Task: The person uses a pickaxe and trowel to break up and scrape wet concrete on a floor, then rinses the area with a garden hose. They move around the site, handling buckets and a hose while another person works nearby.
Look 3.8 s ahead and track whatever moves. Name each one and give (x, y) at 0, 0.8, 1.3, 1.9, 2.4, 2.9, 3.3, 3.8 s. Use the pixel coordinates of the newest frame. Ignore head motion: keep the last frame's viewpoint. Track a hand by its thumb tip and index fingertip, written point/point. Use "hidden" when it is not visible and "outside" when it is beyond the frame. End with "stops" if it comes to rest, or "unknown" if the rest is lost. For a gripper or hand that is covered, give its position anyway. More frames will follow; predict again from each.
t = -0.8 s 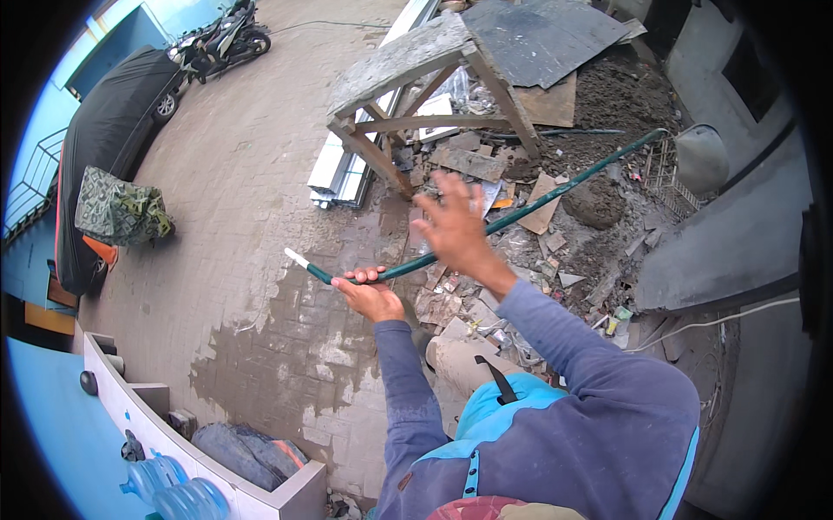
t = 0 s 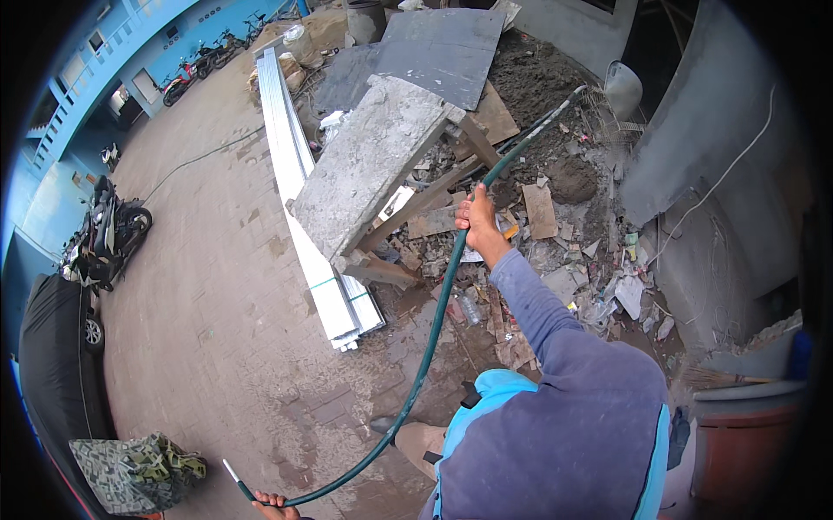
green garden hose: (444, 296) (192, 269) (147, 250) (173, 232) (179, 229) (137, 151) (142, 169) (161, 208)
left hand: (249, 500)/(257, 494) (125, 341)/(131, 337) (112, 291)/(118, 290) (159, 240)/(166, 246) (145, 225)/(146, 234) (132, 204)/(136, 211) (136, 247)/(138, 255) (136, 217)/(140, 225)
right hand: (484, 183)/(472, 197) (163, 194)/(161, 207) (114, 206)/(116, 216) (155, 239)/(160, 247) (259, 206)/(253, 196) (135, 65)/(138, 67) (112, 188)/(116, 192) (154, 177)/(159, 175)

